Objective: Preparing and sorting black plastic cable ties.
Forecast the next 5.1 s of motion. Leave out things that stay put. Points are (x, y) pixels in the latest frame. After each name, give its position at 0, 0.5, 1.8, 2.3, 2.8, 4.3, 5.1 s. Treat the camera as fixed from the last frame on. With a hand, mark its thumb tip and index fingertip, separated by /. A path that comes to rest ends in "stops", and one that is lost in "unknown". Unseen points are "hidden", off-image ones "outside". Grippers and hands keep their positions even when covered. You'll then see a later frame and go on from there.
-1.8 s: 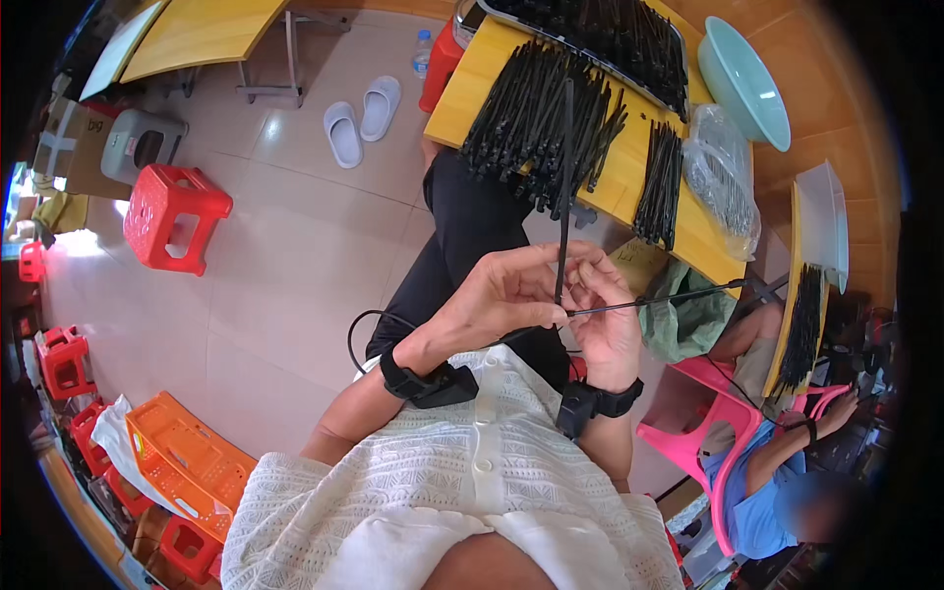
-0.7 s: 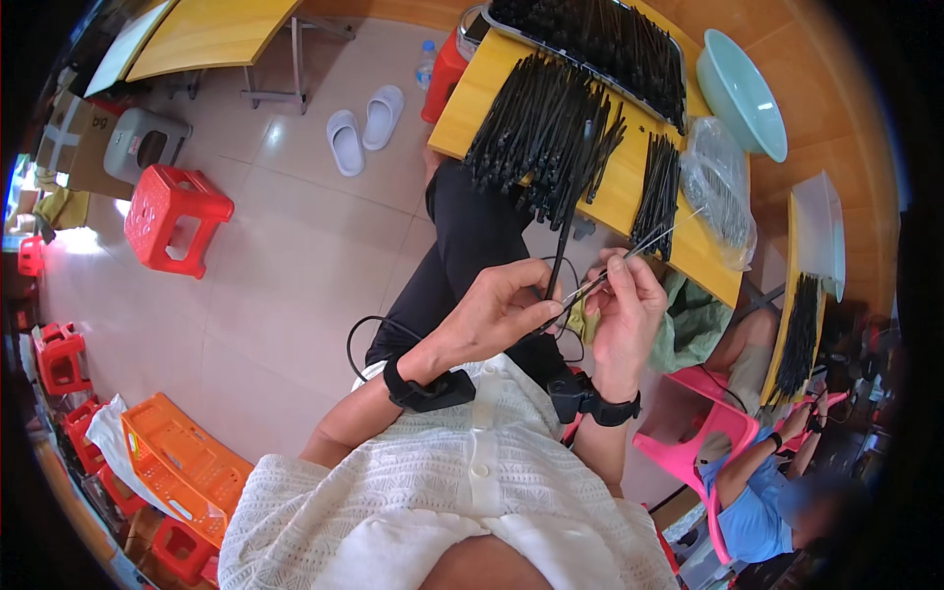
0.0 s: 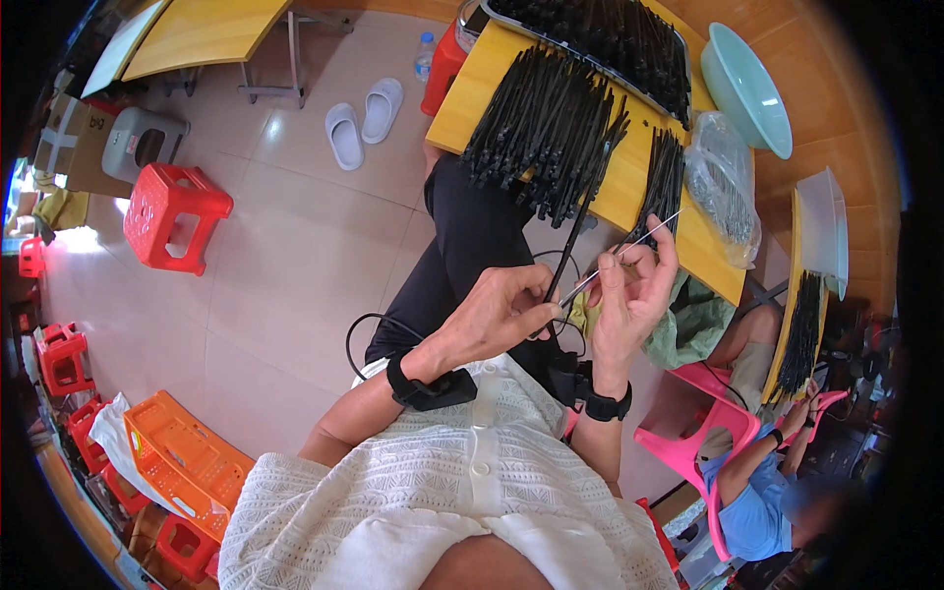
black hinged plastic strip: (568, 251) (565, 244) (550, 218) (672, 204) hidden hidden hidden
black hinged plastic strip: hidden hidden hidden (603, 154) (603, 154) (588, 237) (553, 228)
left hand: (554, 311)/(542, 313) (560, 301)/(547, 297) (541, 279)/(535, 249) (549, 305)/(555, 281) (538, 298)/(546, 279) (556, 276)/(568, 275) (547, 289)/(555, 277)
right hand: (606, 256)/(651, 221) (594, 261)/(637, 224) (525, 307)/(552, 257) (660, 245)/(674, 227) (604, 187)/(628, 168) (727, 217)/(726, 219) (732, 201)/(735, 203)

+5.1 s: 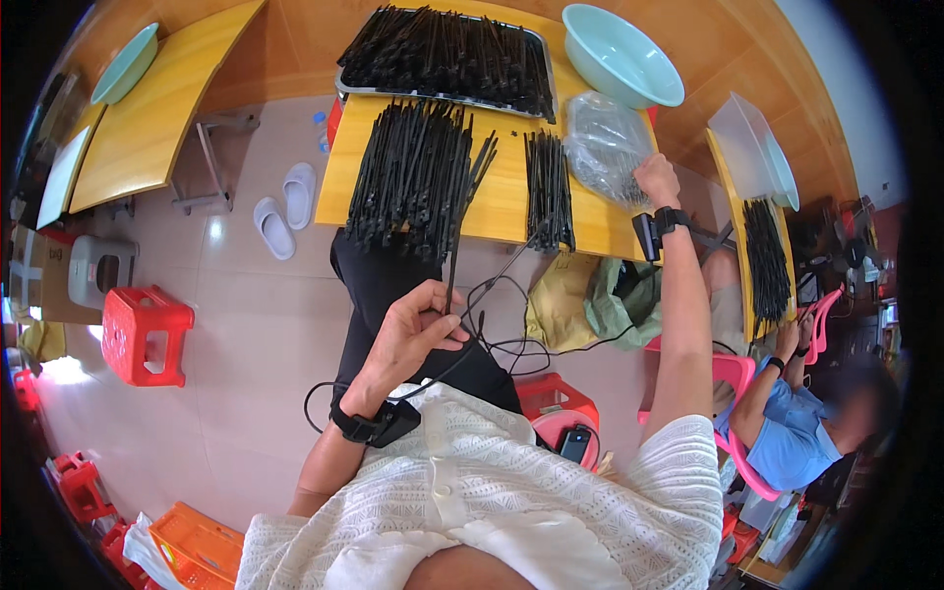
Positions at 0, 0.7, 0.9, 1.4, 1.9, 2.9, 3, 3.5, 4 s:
black hinged plastic strip: (453, 263) (452, 267) (454, 268) (453, 269) (443, 275) (478, 272) (478, 274) stops
left hand: (454, 320)/(458, 307) (454, 321)/(459, 308) (456, 324)/(461, 309) (454, 323)/(461, 307) (448, 326)/(454, 306) (469, 341)/(472, 284) (468, 341)/(471, 284) (467, 344)/(471, 288) (467, 348)/(467, 293)
right hand: (639, 168)/(644, 169) (636, 164)/(639, 171) (632, 163)/(638, 170) (644, 188)/(644, 192) (647, 267)/(648, 268) (481, 308)/(485, 292) stops

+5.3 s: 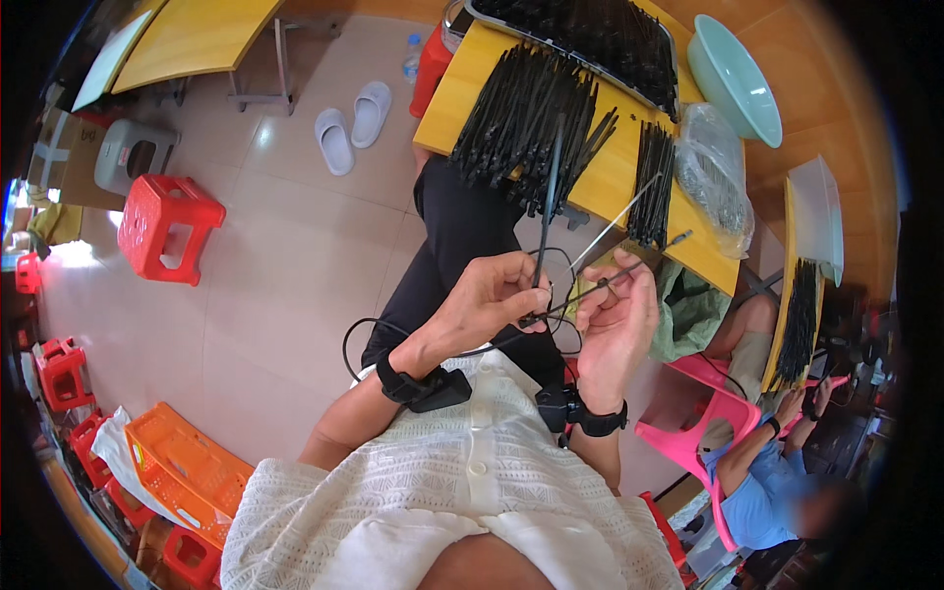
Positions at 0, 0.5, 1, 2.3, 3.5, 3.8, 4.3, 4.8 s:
black hinged plastic strip: (543, 239) (552, 248) (555, 242) (557, 258) (663, 187) hidden hidden hidden
black hinged plastic strip: hidden hidden hidden hidden (594, 150) (594, 150) (593, 157) (606, 204)
thin metal wire: (608, 227) (624, 245) (619, 242) (587, 253) hidden hidden hidden hidden
left hand: (548, 297)/(540, 300) (549, 305)/(539, 305) (547, 309)/(539, 310) (545, 310)/(548, 298) (557, 282)/(558, 258) (540, 278)/(541, 263) stops
right hand: (649, 276)/(619, 257) (610, 247)/(593, 247) (603, 250)/(637, 219) (575, 260)/(600, 219) (649, 227)/(664, 200) (623, 221)/(637, 205) (576, 210)/(587, 201) (615, 267)/(626, 242)

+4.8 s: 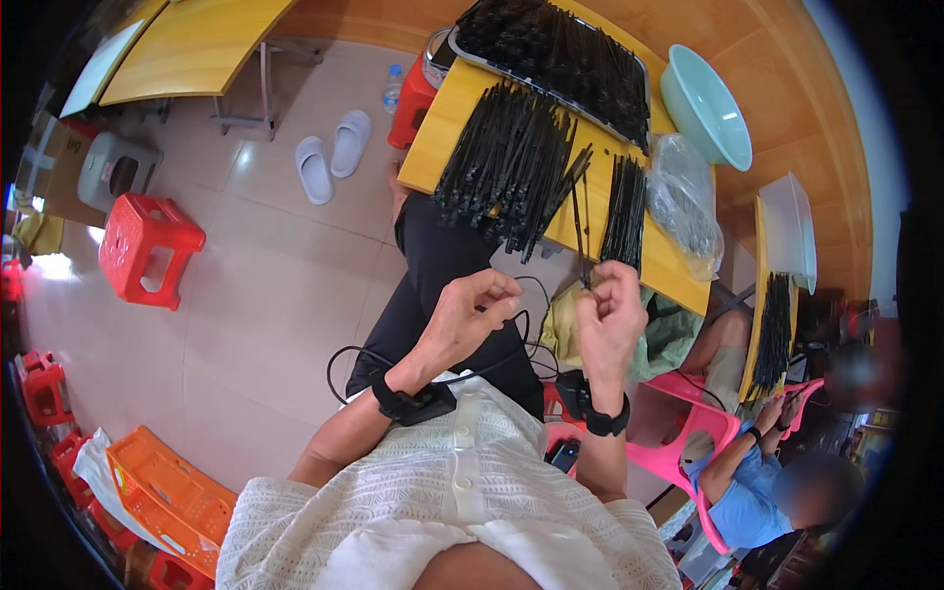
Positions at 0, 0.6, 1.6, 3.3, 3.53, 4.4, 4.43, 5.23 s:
black hinged plastic strip: (580, 236) (570, 263) (535, 266) (537, 278) (539, 280) (547, 291) (548, 291) (538, 276)
thin metal wire: hidden hidden hidden (593, 267) (597, 292) hidden hidden (600, 279)
left hand: (513, 304)/(515, 295) (559, 327)/(553, 322) (538, 321)/(533, 306) (544, 337)/(535, 301) (544, 341)/(542, 301) (545, 353)/(547, 310) (545, 354)/(546, 312) (542, 329)/(535, 327)
right hand: (589, 296)/(599, 273) (545, 346)/(570, 330) (687, 234)/(689, 231) (564, 299)/(563, 289) (562, 301)/(563, 291) (561, 307)/(558, 300) stops

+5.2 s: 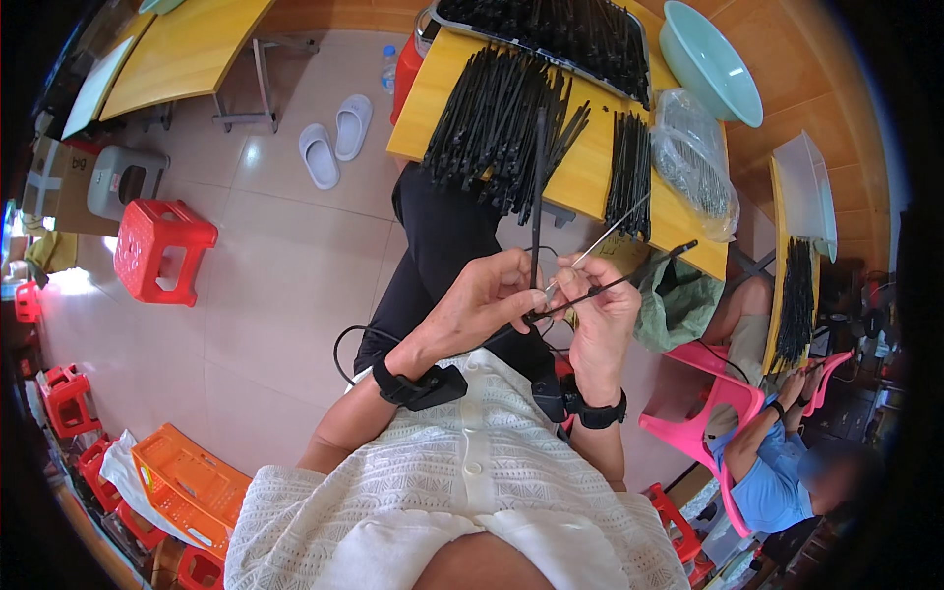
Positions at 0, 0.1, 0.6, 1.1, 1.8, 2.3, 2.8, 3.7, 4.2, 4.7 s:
black hinged plastic strip: (535, 239) (546, 239) (549, 235) (548, 239) (561, 248) (550, 237) (560, 213) (632, 157) hidden hidden
black hinged plastic strip: hidden hidden hidden hidden hidden hidden hidden (567, 143) (561, 158) (573, 166)
left hand: (542, 295)/(536, 293) (540, 295)/(532, 296) (539, 300)/(532, 296) (536, 300)/(526, 298) (533, 302)/(524, 293) (533, 296)/(542, 270) (542, 299)/(546, 268) (525, 281)/(529, 266) (522, 287)/(524, 269) (518, 285)/(523, 270)
right hand: (563, 273)/(565, 260) (573, 267)/(567, 255) (600, 244)/(588, 244) (583, 243)/(618, 210) (573, 243)/(605, 209) (573, 250)/(625, 210) (559, 257)/(571, 231) (622, 199)/(631, 191) (547, 197)/(559, 194) (564, 202)/(577, 193)

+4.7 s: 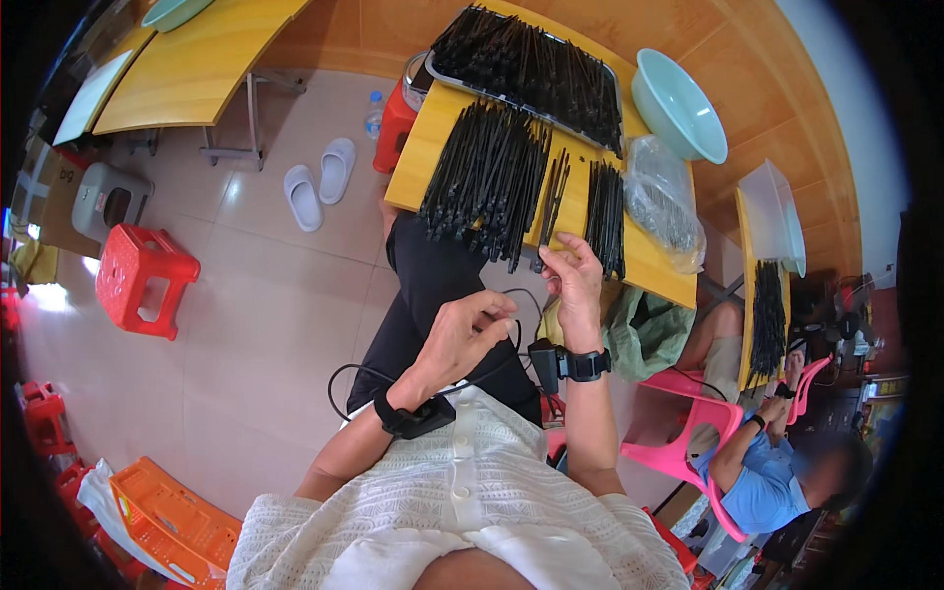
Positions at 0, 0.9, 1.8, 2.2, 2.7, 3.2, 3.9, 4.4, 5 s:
black hinged plastic strip: (552, 214) (550, 230) (552, 267) (544, 273) (549, 277) (546, 278) (542, 275) (526, 269) (529, 286)
left hand: (506, 324)/(509, 311) (507, 322)/(509, 309) (534, 337)/(541, 313) (515, 328)/(512, 315) (520, 326)/(518, 316) (518, 326)/(515, 315) (515, 324)/(511, 312) (526, 325)/(520, 310) (531, 334)/(527, 304)
right hand: (545, 247)/(556, 239) (537, 257)/(549, 247) (543, 315)/(553, 300) (640, 283)/(638, 280) (674, 229)/(676, 231) (685, 247)/(685, 249) (690, 269)/(690, 270) (651, 317)/(652, 304) (554, 305)/(555, 294)

